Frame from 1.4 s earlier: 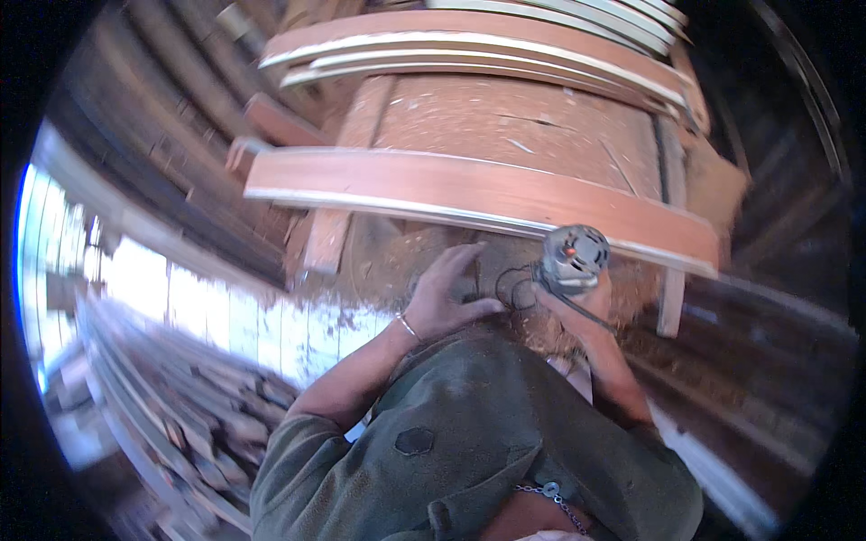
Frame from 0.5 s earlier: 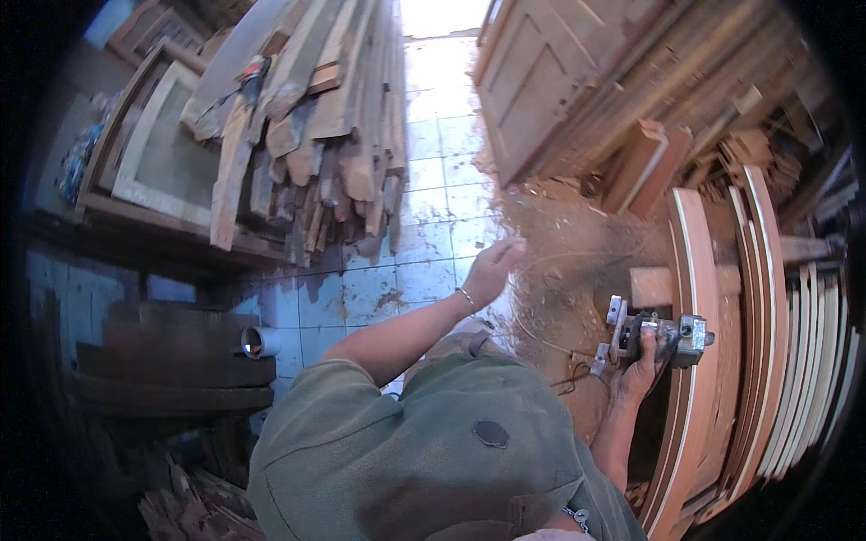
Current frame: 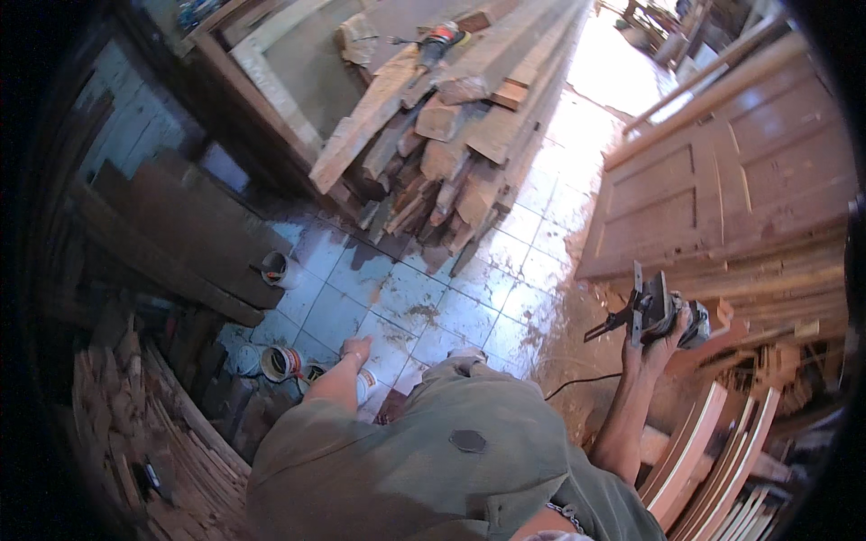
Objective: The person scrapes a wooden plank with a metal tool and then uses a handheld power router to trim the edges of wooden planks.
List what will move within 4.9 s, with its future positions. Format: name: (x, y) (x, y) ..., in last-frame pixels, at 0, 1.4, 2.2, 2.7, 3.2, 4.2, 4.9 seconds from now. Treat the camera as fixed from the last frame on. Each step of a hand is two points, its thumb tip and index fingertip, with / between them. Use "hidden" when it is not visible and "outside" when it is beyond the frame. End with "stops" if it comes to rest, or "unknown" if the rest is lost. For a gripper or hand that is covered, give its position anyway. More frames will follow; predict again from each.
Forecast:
grey handheld power router: (663, 316) (514, 11) (519, 19) (504, 20) (515, 11) hidden hidden
metal scraper with wooden handle: hidden hidden hidden hidden hidden (337, 448) (526, 508)
left hand: (369, 336)/(365, 345) (439, 373)/(437, 379) (445, 328)/(433, 347) (450, 347)/(440, 344) outside/(264, 540) (347, 442)/(351, 437) (541, 515)/(535, 506)
right hand: (687, 313)/(674, 296) outside/(501, 6) (475, 17)/(484, 17) (493, 20)/(501, 16) (477, 38)/(470, 35) (335, 451)/(344, 452) (525, 502)/(522, 502)

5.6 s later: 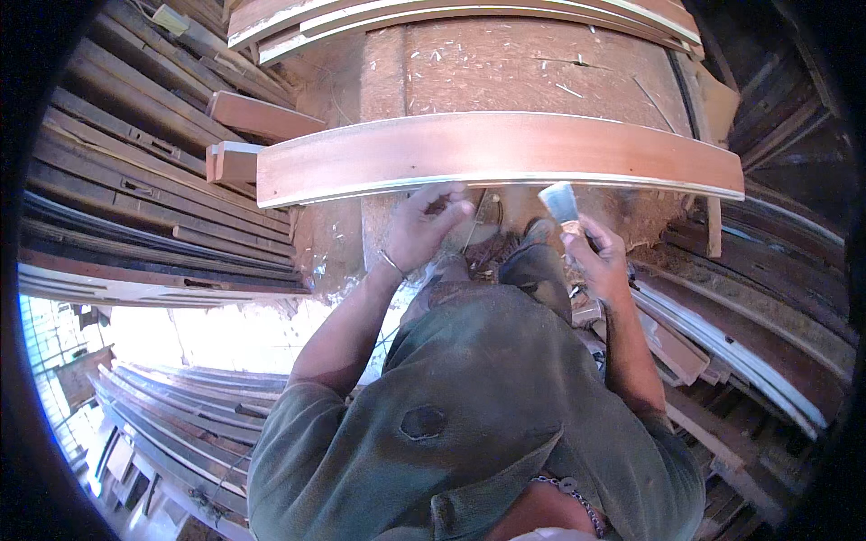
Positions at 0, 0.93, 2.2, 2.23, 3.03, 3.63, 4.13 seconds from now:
metal scraper with wooden handle: (568, 220) (584, 132) (634, 129) (634, 128) (634, 125) (628, 125) (636, 125)
left hand: (468, 208)/(462, 197) (547, 126)/(545, 135) (382, 147)/(346, 168) stops
right hand: (566, 240)/(565, 223) (595, 130)/(580, 127) (642, 136)/(637, 125) stops

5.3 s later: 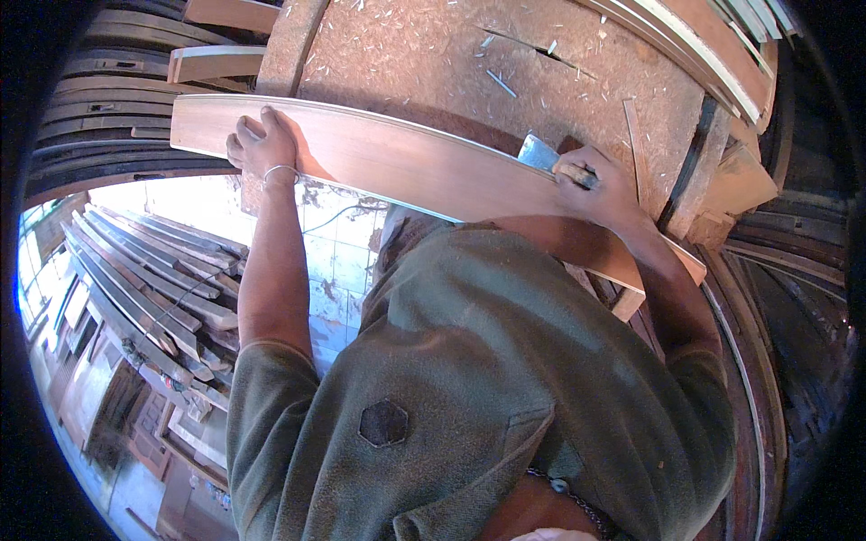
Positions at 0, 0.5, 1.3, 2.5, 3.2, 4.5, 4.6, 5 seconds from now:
metal scraper with wooden handle: (556, 164) (542, 122) (267, 106) (200, 81) (208, 68) (271, 85) (262, 72) (224, 52)
left hand: (268, 108)/(241, 120) (327, 109)/(295, 91) (241, 109)/(250, 106) (189, 105)/(192, 106) stops
right hand: (564, 176)/(566, 161) (559, 144)/(564, 126) (268, 96)/(272, 85) (198, 81)/(190, 85) (208, 73)/(200, 75) (273, 78)/(259, 80) (262, 70)/(252, 70) (215, 69)/(223, 56)

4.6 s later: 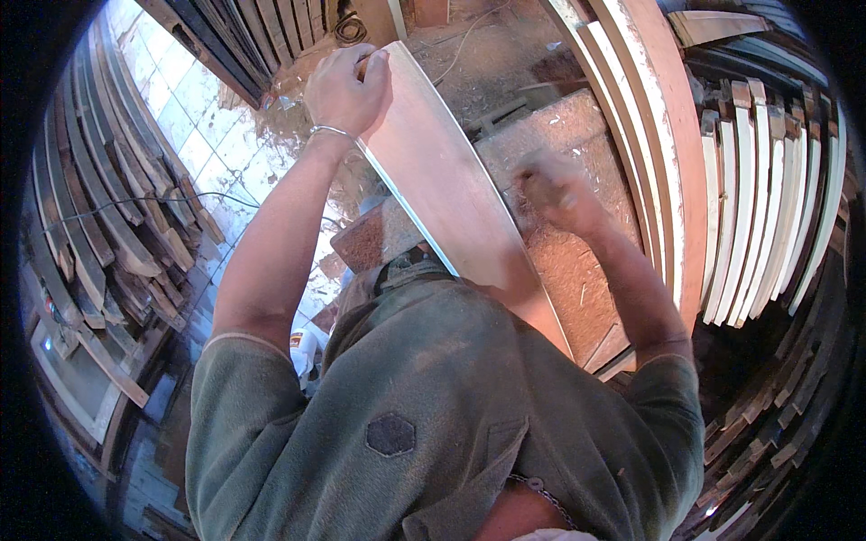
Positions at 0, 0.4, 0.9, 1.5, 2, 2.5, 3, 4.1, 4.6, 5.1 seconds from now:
metal scraper with wooden handle: (530, 193) (530, 122) (461, 62) (446, 71) (524, 211) (483, 121) (514, 183) (469, 99) (539, 249) (525, 216)
right hand: (525, 184)/(521, 173) (500, 115)/(514, 112) (435, 57)/(447, 53) (426, 76)/(434, 65) (507, 208)/(511, 198) (459, 109)/(463, 95) (493, 184)/(499, 172) (443, 94)/(449, 79) (526, 249)/(530, 242) (508, 206)/(519, 187)

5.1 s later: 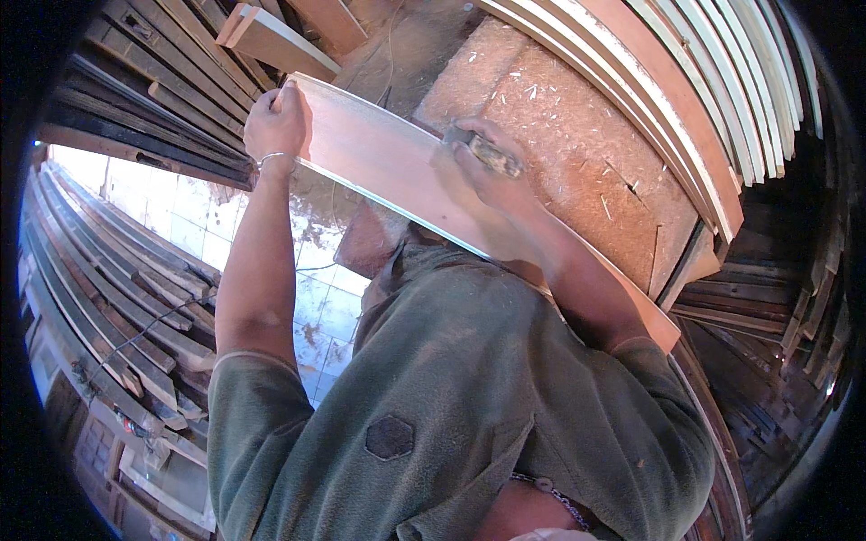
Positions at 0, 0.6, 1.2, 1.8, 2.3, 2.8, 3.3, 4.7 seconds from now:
metal scraper with wooden handle: (482, 150) (538, 202) (537, 202) (551, 216) (609, 238) (513, 178) (579, 228) (618, 275)
left hand: (293, 83)/(282, 94) (288, 82)/(274, 95) (382, 94)/(354, 67) (392, 102)/(368, 79) (392, 101)/(364, 81) (401, 104)/(374, 87) (397, 103)/(371, 88) (503, 166)/(486, 146)
right hand: (460, 150)/(462, 128) (523, 208)/(531, 185) (519, 196)/(524, 174) (539, 218)/(547, 191) (600, 235)/(606, 221) (494, 179)/(498, 152) (569, 228)/(574, 211) (609, 272)/(619, 257)

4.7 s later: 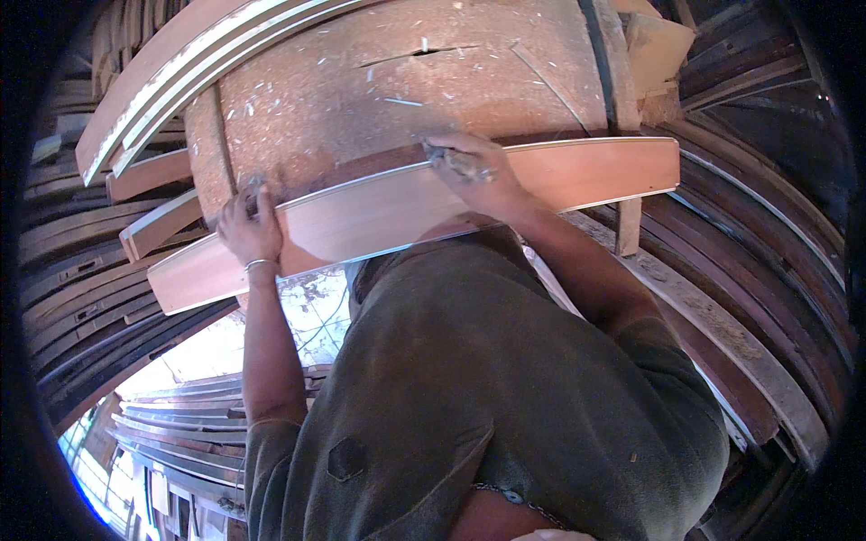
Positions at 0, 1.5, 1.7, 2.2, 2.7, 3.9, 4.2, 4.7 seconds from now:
metal scraper with wooden handle: (453, 160) (684, 148) (678, 144) (652, 148) (674, 143) (609, 149) (639, 151) (579, 150)
left hand: (265, 192)/(248, 190) (248, 197)/(243, 208) (251, 198)/(246, 207) (249, 202)/(244, 209) (249, 202)/(242, 210) (255, 200)/(248, 206) stops
right hand: (436, 167)/(432, 142) (675, 139)/(678, 135) (669, 138)/(676, 130) (641, 140)/(643, 131) (666, 139)/(670, 139) (594, 147)/(599, 144) (622, 138)/(616, 144) (579, 146)/(582, 142)

